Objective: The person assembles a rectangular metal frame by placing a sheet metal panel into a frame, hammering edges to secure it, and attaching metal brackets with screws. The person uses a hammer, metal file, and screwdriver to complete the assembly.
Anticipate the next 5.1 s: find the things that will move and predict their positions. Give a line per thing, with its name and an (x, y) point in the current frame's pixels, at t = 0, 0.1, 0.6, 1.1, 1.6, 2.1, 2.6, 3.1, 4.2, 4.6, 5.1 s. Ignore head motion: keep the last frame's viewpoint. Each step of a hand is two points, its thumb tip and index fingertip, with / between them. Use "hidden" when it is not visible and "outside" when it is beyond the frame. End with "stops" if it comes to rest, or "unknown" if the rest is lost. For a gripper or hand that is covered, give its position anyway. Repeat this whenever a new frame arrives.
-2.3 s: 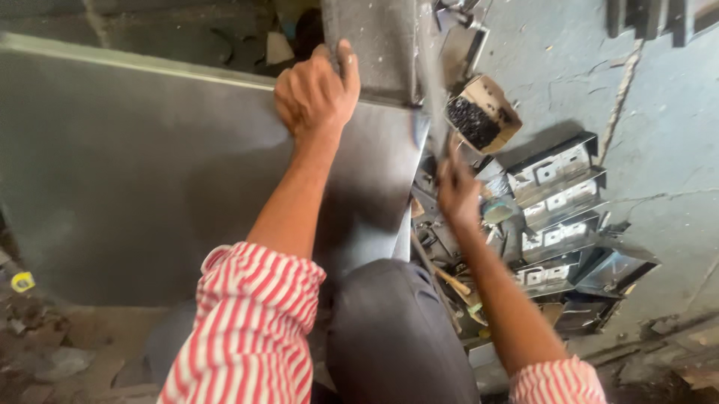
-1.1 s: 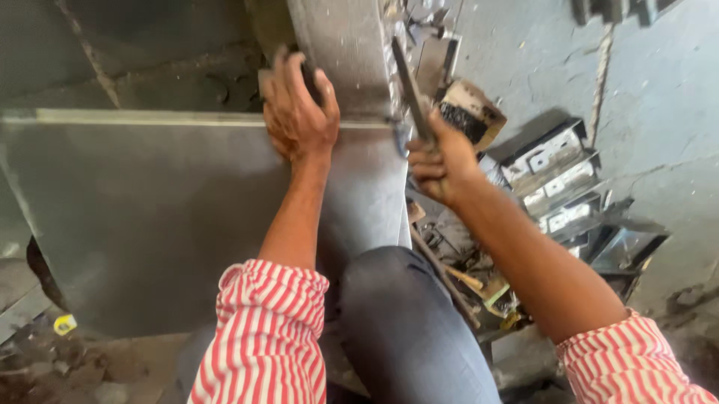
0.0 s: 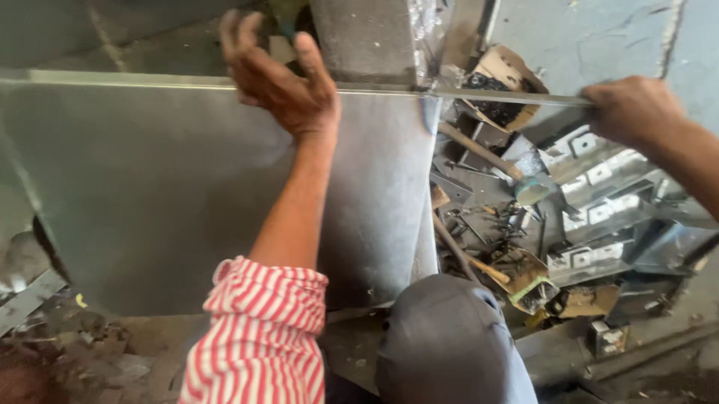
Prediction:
rectangular sheet metal panel: (230, 196) (222, 192) (234, 188) (226, 178) (228, 177) (219, 185) (218, 182) (222, 193) (262, 111) (255, 126) (258, 138)
flat metal file: (506, 97) (455, 84) (401, 90) (405, 91) (448, 89) (490, 95) (493, 80) (567, 88) (515, 111) (480, 119) (504, 22)
left hand: (296, 32)/(249, 16) (299, 37)/(251, 17) (296, 36)/(246, 15) (303, 39)/(248, 14) (301, 38)/(247, 13) (301, 35)/(250, 13) (290, 33)/(245, 14) (271, 11)/outside (344, 187)/(354, 188) (421, 165)/(407, 94) (423, 185)/(415, 120)
right hand: (553, 103)/(556, 105) (534, 96)/(535, 97) (498, 101)/(498, 102) (502, 105)/(499, 102) (520, 111)/(519, 106) (543, 110)/(545, 100) (547, 102)/(546, 94) (633, 130)/(647, 135) (519, 181)/(510, 195) (483, 200)/(494, 177) (490, 153)/(507, 124)

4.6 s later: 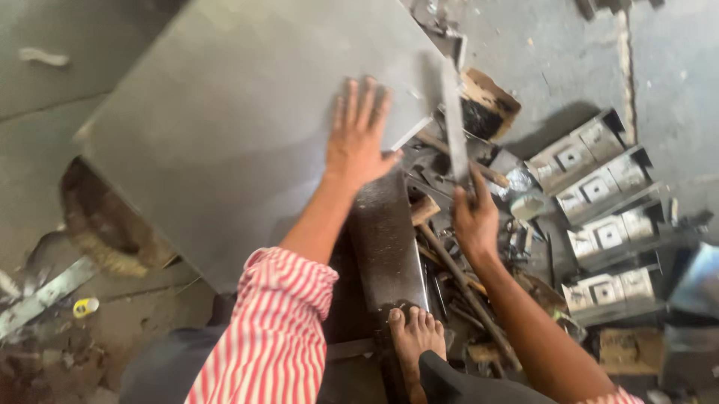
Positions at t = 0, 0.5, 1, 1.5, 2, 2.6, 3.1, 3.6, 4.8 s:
rectangular sheet metal panel: (258, 112) (259, 121) (260, 131) (262, 143) (260, 130) (257, 124) (260, 142) (264, 141) (266, 131)
flat metal file: (454, 123) (467, 41) (457, 130) (461, 117) (488, 64) (512, 135) (447, 80) (483, 133) (478, 99)
left hand: (401, 156)/(387, 92) (402, 173)/(393, 112) (403, 187)/(394, 129) (405, 187)/(395, 131) (404, 194)/(399, 138) (403, 187)/(396, 130) (407, 187)/(400, 131) (410, 176)/(397, 129) (406, 163)/(398, 128)
right hand: (459, 195)/(470, 177) (463, 150)/(476, 126) (462, 174)/(464, 168) (467, 183)/(476, 162) (507, 121)/(499, 121) (520, 137)/(502, 152) (485, 126)/(478, 128) (494, 133)/(482, 138) (496, 122)/(488, 126)

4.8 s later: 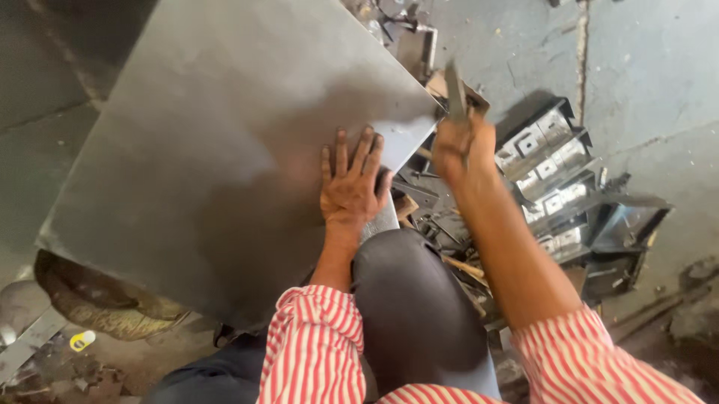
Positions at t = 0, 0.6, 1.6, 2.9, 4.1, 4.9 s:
rectangular sheet metal panel: (236, 151) (228, 139) (249, 157) (234, 163) (282, 263) (282, 263)
flat metal file: (456, 99) (435, 68) hidden hidden hidden hidden
left hand: (389, 171)/(378, 136) (384, 156)/(374, 118) (237, 261)/(250, 252) (319, 164)/(289, 125) (315, 63)/(283, 56) (279, 11)/(278, 45)
right hand: (475, 122)/(468, 127) (435, 138)/(424, 162) (343, 267)/(335, 239) (503, 179)/(502, 168) (326, 15)/(360, 2) (389, 70)/(395, 70)

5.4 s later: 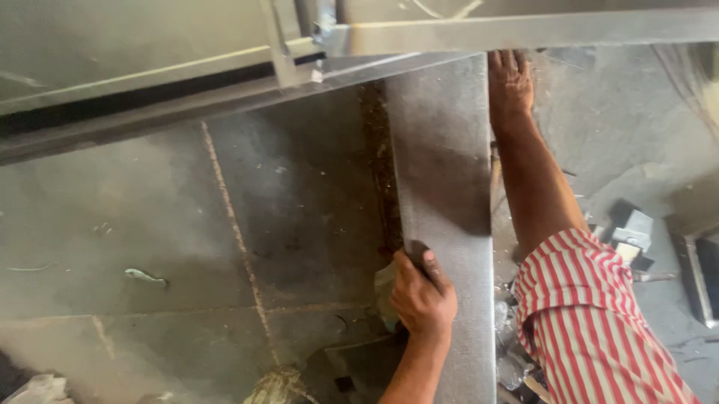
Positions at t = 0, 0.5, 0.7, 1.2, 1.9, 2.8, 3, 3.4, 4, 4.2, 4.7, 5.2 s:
rectangular sheet metal panel: outside outside outside outside outside (341, 364) stops
rectangular steel block: hidden (530, 234) (485, 358) (459, 348) hidden outside (456, 399) (456, 392) (458, 398) (456, 398) (454, 374) (444, 345)
left hand: (424, 250)/(412, 254) (425, 248)/(404, 252) (431, 246)/(403, 239) (431, 221)/(393, 205) outside outside/(394, 391) outside/(444, 383) outside/(447, 379) outside/(448, 385) outside/(449, 383) (430, 395)/(452, 360) (421, 360)/(442, 334)
right hand: (496, 95)/(481, 49) (503, 264)/(517, 271) (461, 384)/(496, 382) (438, 377)/(481, 363) (551, 279)/(578, 261) outside outside outside outside outside outside outside

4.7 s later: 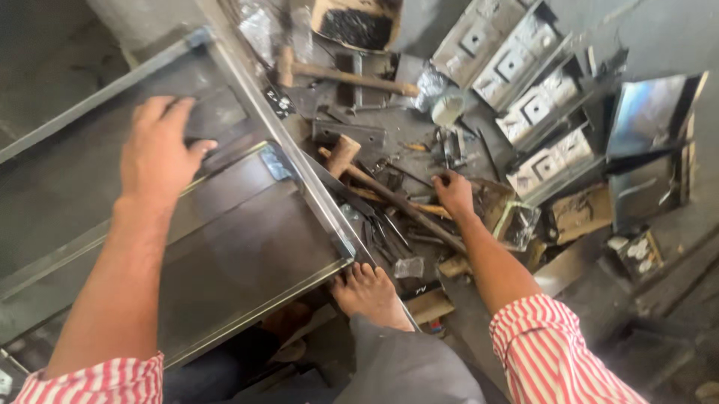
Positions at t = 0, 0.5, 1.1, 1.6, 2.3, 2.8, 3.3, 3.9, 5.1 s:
rectangular steel block: (211, 114) (202, 102) (203, 123) stops
hammer with yellowish handle: (404, 203) (404, 203) (404, 203) (409, 203) (371, 220) stops
mallet with copper-colored head: (384, 193) (384, 193) (384, 193) (384, 193) (384, 193) (384, 193) (384, 193) (355, 175) (356, 152)
small dark-handled sledgehammer: hidden hidden hidden hidden (451, 247) (415, 210) (422, 196) (422, 214) (422, 214)
thin dark metal rod: (411, 175) (413, 165) (414, 167) (430, 161) (430, 161) (430, 161) (430, 161) hidden hidden
left hand: (214, 149)/(190, 103) (200, 133)/(179, 93) (182, 150)/(156, 114) (203, 182)/(194, 167) (206, 182)/(203, 168) (212, 172)/(206, 167) (212, 172)/(206, 167) (225, 171)/(222, 169) (231, 176)/(226, 171)
right hand: (432, 177)/(437, 175) (441, 178)/(445, 174) (429, 184)/(430, 179) (434, 227)/(448, 215) (419, 237)/(426, 213) (423, 221)/(432, 211) (418, 211)/(428, 190) (362, 210)/(369, 198) (377, 186)/(372, 175)

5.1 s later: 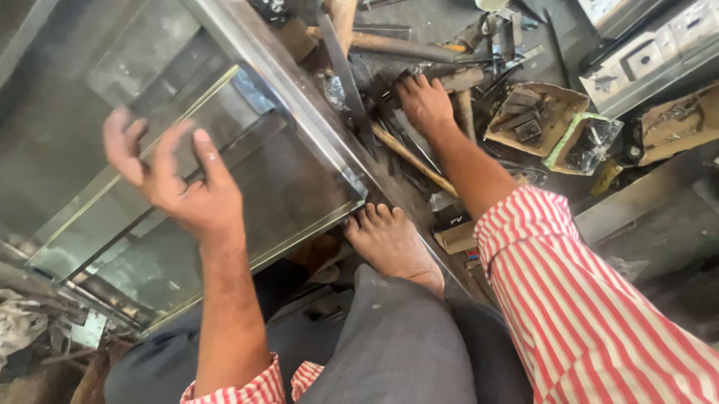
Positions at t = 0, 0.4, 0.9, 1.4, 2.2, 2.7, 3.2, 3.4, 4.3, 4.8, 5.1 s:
hammer with yellowish handle: (410, 157) (410, 157) (410, 157) (410, 157) (401, 187) (442, 190) (452, 151) (460, 137) (479, 119) (467, 95) (652, 153)
short steel punch: hidden hidden (360, 154) (132, 180) (121, 55) (139, 42) outside outside outside outside outside
left hand: (197, 136)/(189, 131) (231, 142)/(222, 132) (380, 168)/(379, 157) (161, 182)/(146, 172) (186, 117)/(106, 75) (196, 106)/(117, 48) (142, 14)/outside outside outside outside outside
right hand: (407, 105)/(401, 91) (411, 105)/(415, 106) (399, 181)/(405, 181) (416, 190)/(415, 156) (426, 181)/(427, 169) (471, 174)/(472, 155) (477, 146)/(479, 120) (466, 137)/(473, 113) (444, 134)/(457, 137) (415, 82)/(419, 89) (449, 57)/(446, 93)

